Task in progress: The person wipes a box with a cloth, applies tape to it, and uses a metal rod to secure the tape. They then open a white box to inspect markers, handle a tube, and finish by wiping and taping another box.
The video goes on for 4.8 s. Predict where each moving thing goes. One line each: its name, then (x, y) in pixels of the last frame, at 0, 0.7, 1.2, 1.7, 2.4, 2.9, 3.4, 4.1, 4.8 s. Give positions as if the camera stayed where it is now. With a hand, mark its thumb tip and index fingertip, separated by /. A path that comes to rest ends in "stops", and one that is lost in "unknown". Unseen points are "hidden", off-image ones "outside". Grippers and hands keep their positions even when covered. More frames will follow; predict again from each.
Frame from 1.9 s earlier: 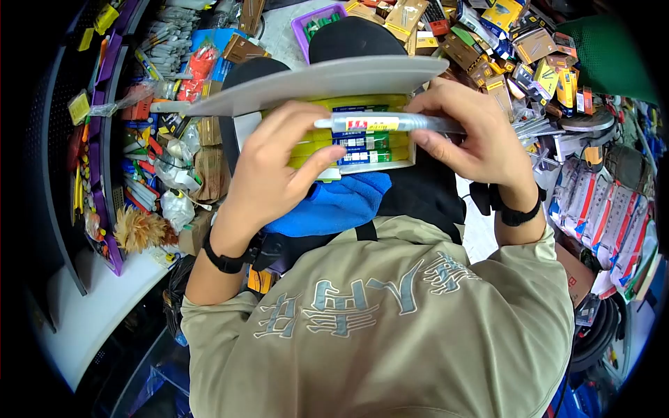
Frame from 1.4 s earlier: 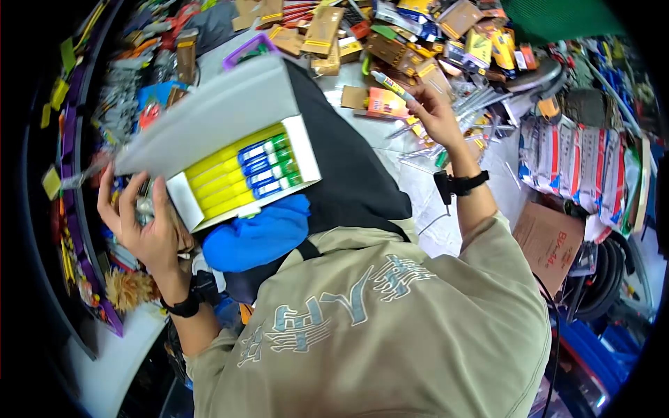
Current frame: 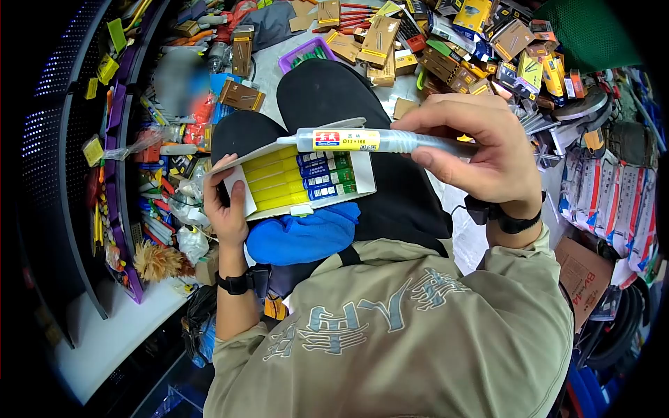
green and black LEEBIT drill bit box: (298, 176) (301, 180) (298, 178) (289, 175) (280, 187) (275, 191) (280, 189) (278, 182) (277, 180)
clear drill bit tube with yellow label: (378, 141) (401, 66) (420, 127) hidden hidden hidden hidden hidden hidden
left hand: (238, 178)/(232, 164) (242, 180)/(230, 159) (240, 181)/(228, 162) (225, 189)/(189, 175) (246, 227)/(227, 240) (281, 240)/(284, 225) (286, 249)/(290, 238) (254, 236)/(243, 227) (245, 218)/(241, 212)
right hand: (422, 151)/(404, 127) (420, 84)/(412, 72) (422, 132)/(424, 128) (372, 86)/(361, 68) (347, 219)/(320, 168) (337, 217)/(307, 164) (343, 205)/(302, 171) (338, 198)/(301, 163) (330, 200)/(301, 148)

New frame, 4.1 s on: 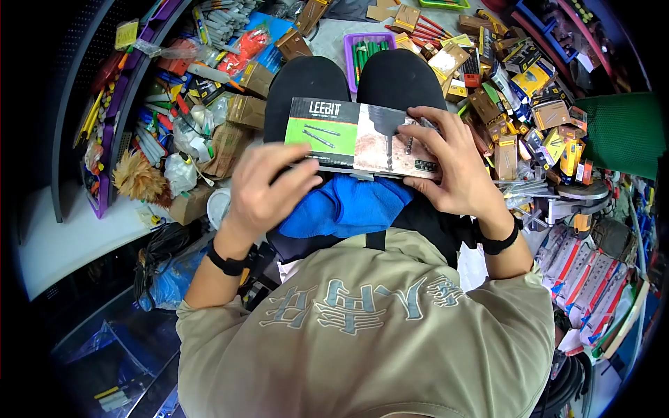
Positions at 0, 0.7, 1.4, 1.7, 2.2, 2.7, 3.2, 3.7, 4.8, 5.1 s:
green and black LEEBIT drill bit box: (363, 138) (358, 137) (356, 137) (357, 136) (362, 121) (374, 107) (380, 95) (417, 97) (387, 91) (387, 85)
blue cloth: (345, 207) (345, 207) (345, 207) (345, 207) (345, 207) (345, 207) (375, 189) (414, 255) (392, 102) (437, 134)
left hand: (311, 180)/(315, 165) (301, 159)/(306, 150) (347, 184)/(350, 171) (350, 181)/(354, 171) (348, 158)/(354, 148) (364, 132)/(363, 125) (359, 210)/(359, 162) (379, 279)/(392, 224) (309, 125)/(329, 47) (325, 117)/(344, 39)
right hand: (413, 177)/(404, 131) (402, 176)/(404, 118) (393, 178)/(395, 116) (396, 177)/(397, 114) (398, 167)/(412, 92) (411, 155)/(425, 80) (420, 147)/(427, 82) (478, 209)/(467, 198) (385, 143)/(364, 78) (435, 170)/(445, 112)

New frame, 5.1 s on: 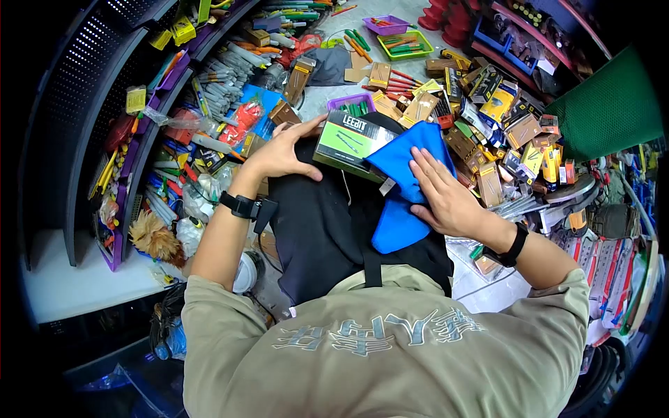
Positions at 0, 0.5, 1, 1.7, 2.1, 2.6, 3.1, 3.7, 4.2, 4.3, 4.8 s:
green and black LEEBIT drill bit box: (361, 146) (364, 156) (373, 158) (346, 92) (366, 94) (337, 165) (352, 148) (370, 128) (345, 131) (338, 142) (322, 180)
blue cloth: (408, 178) (394, 159) (429, 178) (370, 145) (384, 112) (365, 118) (333, 156) (425, 115) (428, 121) (416, 168) (381, 218)
left hand: (317, 179)/(324, 113) (334, 178)/(328, 118) (331, 183)/(325, 122) (317, 124)/(339, 115) (367, 180)/(353, 131) (311, 164)/(336, 148) (296, 130)/(335, 130) (377, 169)/(338, 102) (355, 162)/(328, 93) (335, 159)/(325, 91) (292, 216)/(342, 131)
right hand: (412, 208)/(410, 159) (332, 180)/(335, 122) (430, 161)/(427, 152) (370, 179)/(353, 144) (372, 98)/(368, 84) (378, 62)/(361, 76) (352, 190)/(334, 164) (384, 187)/(368, 143) (401, 129)/(392, 98) (406, 177)/(388, 147) (354, 196)/(339, 109)

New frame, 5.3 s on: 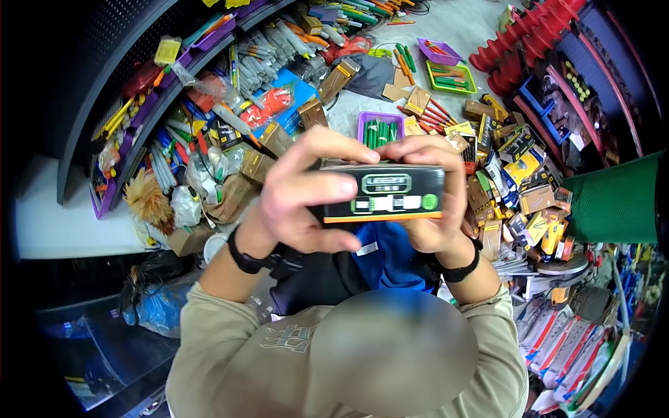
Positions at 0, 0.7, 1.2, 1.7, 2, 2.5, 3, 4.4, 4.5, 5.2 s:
green and black LEEBIT drill bit box: (382, 191) (359, 187) (352, 193) (354, 204) (349, 210) (318, 227) (320, 172) (365, 135) (372, 135) (381, 106)
pair of small brown boxes: (257, 166) (257, 166) (257, 166) (257, 166) (257, 166) (257, 166) (257, 166) (289, 155) (290, 151) (292, 147)
left hand: (356, 251)/(353, 174) (371, 217)/(327, 194) (364, 225)/(317, 200) (353, 232)/(318, 213) (335, 233)/(309, 225) (306, 264)/(284, 255) (267, 169)/(252, 145) (288, 162)/(273, 145) (289, 158)/(275, 141) (293, 147)/(281, 122)
right hand: (383, 216)/(407, 155) (356, 206)/(380, 157) (350, 207)/(373, 164) (355, 215)/(372, 173) (351, 222)/(362, 179) (347, 245)/(338, 215) (345, 195)/(360, 139) (426, 122)/(401, 78) (435, 123)/(409, 80) (421, 74)/(420, 69)

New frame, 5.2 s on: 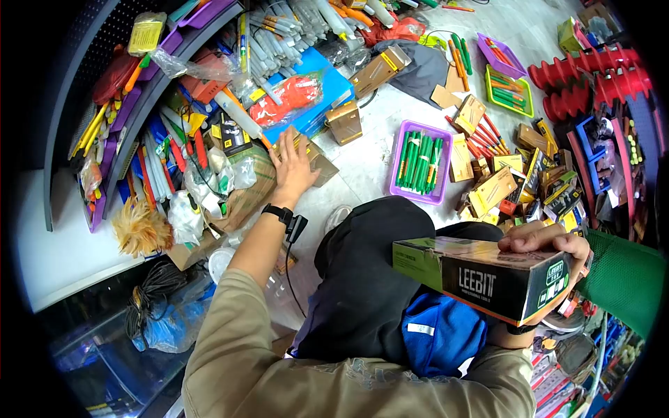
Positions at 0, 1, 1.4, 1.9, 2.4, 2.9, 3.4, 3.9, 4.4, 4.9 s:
green and black LEEBIT drill bit box: (483, 276) (469, 290) (429, 310) (420, 309) (401, 317) (408, 320) (416, 325) (415, 331) (418, 333) (406, 332)
small brown box with yellow label: (344, 122) (302, 210) (259, 200) stops
small brown box with yellow label: (270, 252) (270, 252) (270, 252) (267, 246) (265, 248) (284, 252) (284, 256) (288, 253) (293, 179) (280, 180)
left hand: (317, 167)/(303, 133) (292, 222)/(282, 206) (252, 205)/(242, 193) (289, 245)/(263, 250) (283, 259)/(260, 255) (274, 242)/(268, 246) (285, 264)/(273, 251) (287, 261)/(277, 251) (293, 190)/(279, 183) (281, 200)/(261, 184)
right hand: (561, 269)/(560, 236) (502, 345)/(562, 257) (462, 368)/(540, 289) (440, 373)/(530, 297) (419, 381)/(515, 309) (429, 380)/(518, 321) (437, 383)/(515, 335) (437, 390)/(513, 349) (431, 385)/(518, 349) (425, 395)/(516, 338)

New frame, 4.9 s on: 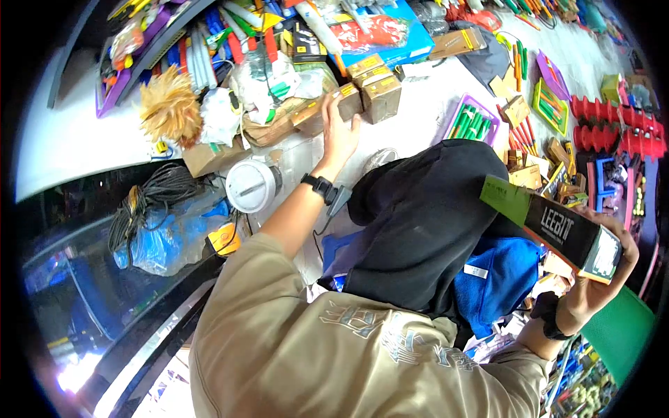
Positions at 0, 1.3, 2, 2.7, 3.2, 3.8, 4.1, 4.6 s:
green and black LEEBIT drill bit box: (551, 225) (264, 214) (270, 214) hidden hidden hidden hidden hidden
blue cloth: (498, 280) (480, 283) (482, 274) (502, 280) (503, 257) (527, 271) (519, 273) (512, 246)
long brown drill bit box with open flap: (456, 43) (456, 43) (456, 43) (456, 43) (456, 43) (462, 42) (483, 54) (562, 119)
left hand: (356, 115)/(342, 93) (274, 217)/(245, 210) (275, 221)/(247, 205) (312, 163)/(281, 138) (461, 59)/(463, 40) (452, 57)/(449, 28) (471, 66)/(472, 40) (565, 132)/(543, 119)
right hand: (575, 274)/(621, 220) (460, 305)/(462, 278) (478, 304)/(470, 282) (549, 300)/(553, 293) (528, 276)/(536, 263) (545, 255)/(545, 246) (543, 261)/(543, 252) (542, 271)/(551, 265)

